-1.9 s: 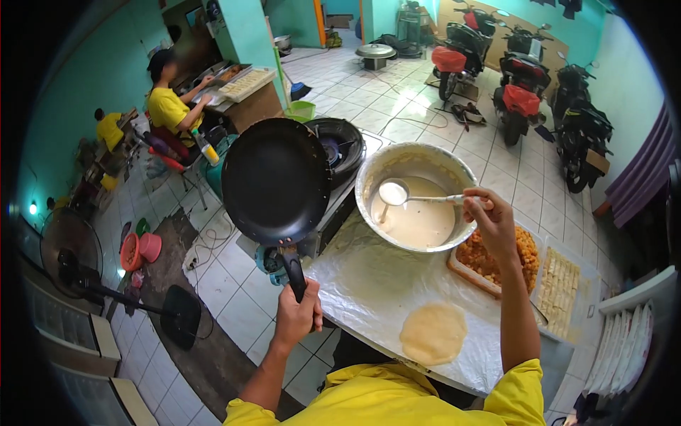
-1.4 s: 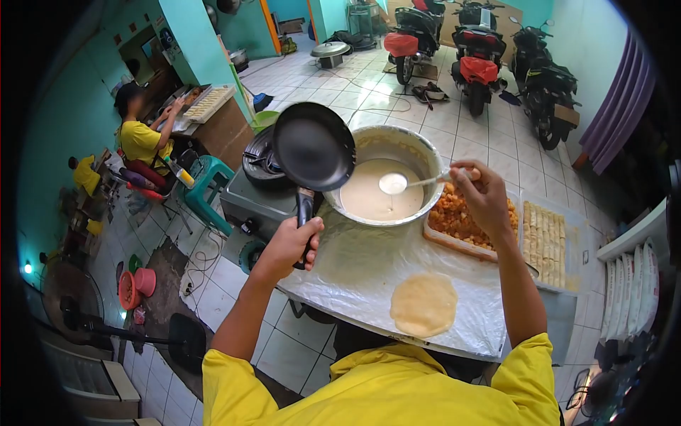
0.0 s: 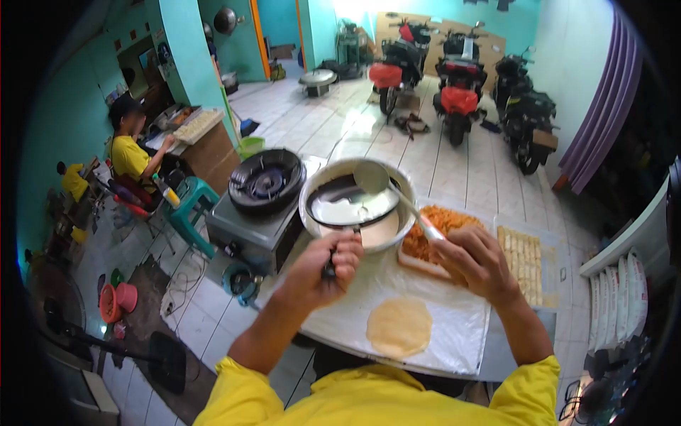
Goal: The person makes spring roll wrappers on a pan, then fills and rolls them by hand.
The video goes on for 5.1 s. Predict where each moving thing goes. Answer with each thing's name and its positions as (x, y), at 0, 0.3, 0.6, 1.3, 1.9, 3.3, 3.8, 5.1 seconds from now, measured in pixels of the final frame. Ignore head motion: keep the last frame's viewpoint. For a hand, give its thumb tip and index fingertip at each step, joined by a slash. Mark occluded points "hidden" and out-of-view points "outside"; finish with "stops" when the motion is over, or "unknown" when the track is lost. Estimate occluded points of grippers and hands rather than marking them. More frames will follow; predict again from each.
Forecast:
black frying pan: (352, 202) (344, 202) (335, 207) (369, 216) (271, 221) (358, 230) (338, 243) (357, 239)
metal ladle with pink-tipped handle: (398, 194) (393, 188) (373, 192) (361, 166) (367, 218) (395, 213) (366, 217) (371, 207)
left hand: (345, 226)/(353, 231) (341, 235)/(349, 237) (332, 229)/(336, 233) (366, 322)/(372, 318) (295, 312)/(298, 310) (335, 306)/(346, 310) (336, 312)/(348, 315) (333, 318)/(347, 323)
right hand: (432, 254)/(430, 236) (427, 251)/(426, 232) (417, 243)/(408, 225) (421, 224)/(421, 208) (388, 238)/(383, 230) (437, 242)/(437, 228) (423, 242)/(420, 232) (417, 253)/(415, 239)

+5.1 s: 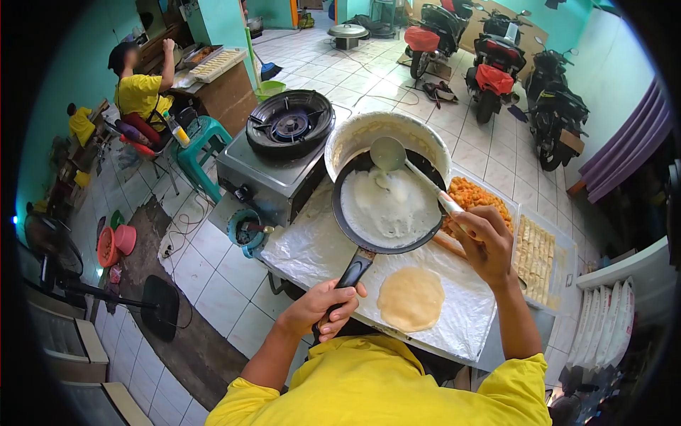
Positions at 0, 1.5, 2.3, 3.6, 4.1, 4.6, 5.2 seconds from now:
black frying pan: (389, 201) (349, 192) (324, 181) (293, 132) (290, 117) stops
metal ladle with pink-tipped handle: (413, 169) (390, 226) (387, 201) (427, 131) (397, 202) stops
round spring roll wrapper: (411, 298) (411, 298) (411, 298) (411, 298) (411, 298) (411, 298) (426, 304)
left hand: (351, 287)/(365, 294) (316, 281)/(329, 285) (299, 273)/(310, 276) (285, 206)/(298, 211) (282, 146)/(296, 149) (383, 275)/(384, 271) (408, 288)/(410, 280)
right hand: (454, 229)/(456, 214) (442, 278)/(447, 265) (442, 249)/(449, 240) (474, 182)/(478, 170) (410, 218)/(416, 204) (440, 289)/(450, 278) (454, 302)/(458, 299)

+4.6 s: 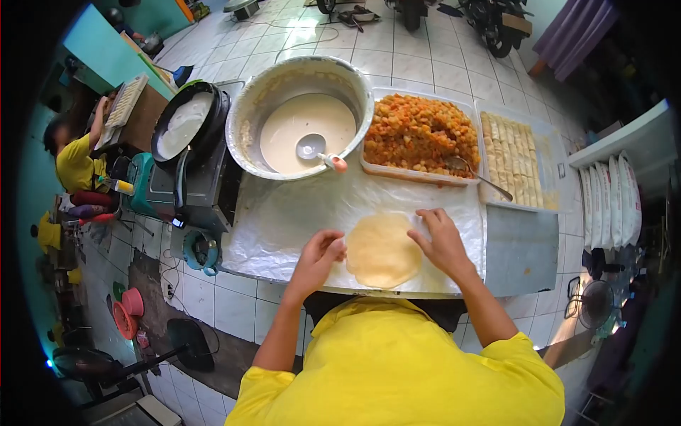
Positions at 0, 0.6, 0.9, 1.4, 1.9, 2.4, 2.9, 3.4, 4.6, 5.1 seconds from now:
round spring roll wrapper: (383, 250) (399, 254) (447, 221) (415, 236) (408, 244) (410, 242) stops
metal spoon: (478, 177) (478, 177) (478, 177) (478, 177) (478, 177) (478, 177) (474, 174) (390, 146) (413, 158) (435, 243)
left hand: (337, 241)/(340, 234) (367, 247)/(367, 236) (412, 245)/(412, 234) (415, 293)/(415, 280) (376, 236)/(366, 227) (376, 230)/(371, 229) (362, 249)/(361, 240) (357, 260)/(353, 252) (356, 257)/(354, 250) (350, 241)/(348, 233)
right hand: (410, 230)/(419, 212) (427, 244)/(431, 239) (469, 223)/(470, 215) (489, 192)/(491, 183) (389, 213)/(386, 208) (397, 210)/(393, 206) (490, 184)/(492, 175) (416, 161)/(409, 153) (424, 159)/(414, 156) (456, 260)/(451, 245)

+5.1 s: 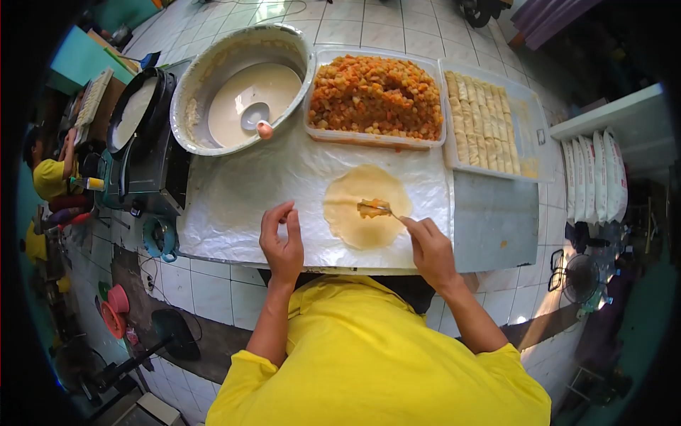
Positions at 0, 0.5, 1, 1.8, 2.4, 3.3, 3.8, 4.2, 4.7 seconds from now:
metal spoon: (389, 213) (381, 207) (372, 202) (425, 130) (438, 136) stops
left hand: (293, 214)/(291, 206) (350, 223)/(350, 206) (369, 223)/(364, 203) (345, 223)/(345, 212) (357, 224)/(359, 204) (356, 225)/(359, 201) (355, 223)/(356, 202) (356, 226)/(353, 204) (345, 234)/(339, 207)
right hand: (416, 232)/(408, 215) (403, 228)/(396, 213) (394, 223)/(388, 210) (427, 149)/(425, 143) (372, 225)/(372, 208) (372, 227)/(373, 207) (387, 221)/(388, 215) (377, 226)/(380, 206) (391, 238)/(400, 211)

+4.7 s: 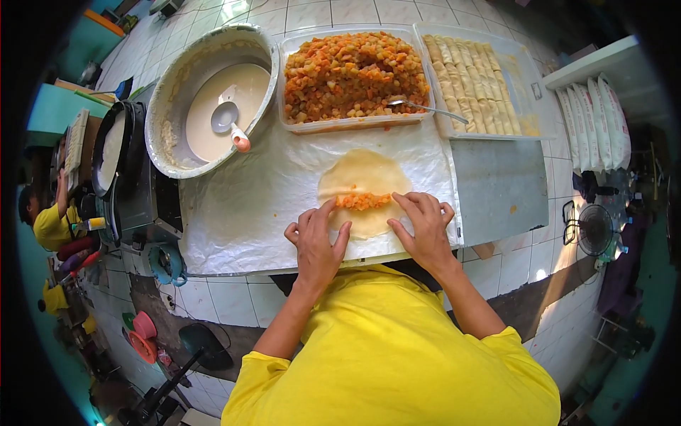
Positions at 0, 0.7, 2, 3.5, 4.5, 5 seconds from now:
metal spoon: (426, 109) (418, 105) (418, 182) (427, 112) stops
left hand: (346, 226)/(334, 200) (333, 174)/(321, 149) (384, 210)/(385, 197) (346, 232)/(329, 198) (333, 215)/(331, 199) (357, 219)/(356, 199)
right hand: (393, 223)/(399, 193) (449, 118)/(434, 102) (443, 169)/(441, 170) (385, 239)/(391, 202) (357, 194)/(350, 192) (342, 163)/(346, 148)

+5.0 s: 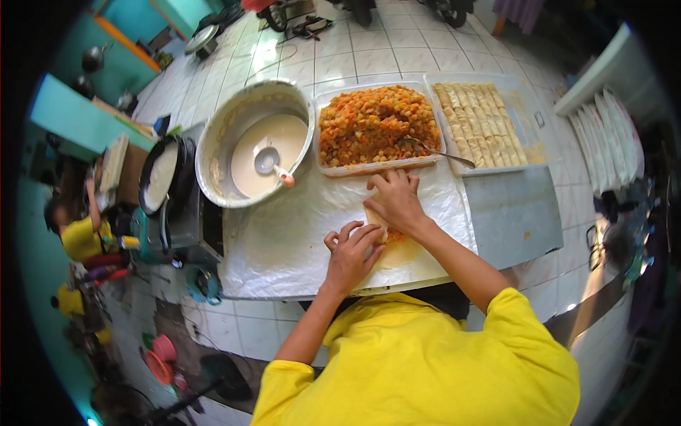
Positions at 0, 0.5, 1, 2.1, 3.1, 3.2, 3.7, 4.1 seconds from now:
round spring roll wrapper: (390, 231) (405, 236) (392, 233) (389, 231) (387, 218) (387, 220) (383, 219) (385, 213)
left hand: (382, 250)/(382, 232) (403, 215)/(414, 200) (394, 224)/(403, 216) (379, 246)/(381, 231) (373, 231)/(368, 226) (373, 227)/(366, 223) (382, 243)/(376, 231) (386, 243)/(387, 226)
right hand: (369, 202)/(372, 188) (425, 248)/(434, 226) (410, 250)/(415, 237) (403, 240)/(401, 231) (406, 224)/(406, 218) (406, 222)/(406, 215) (398, 239)/(394, 227) (397, 241)/(399, 228)

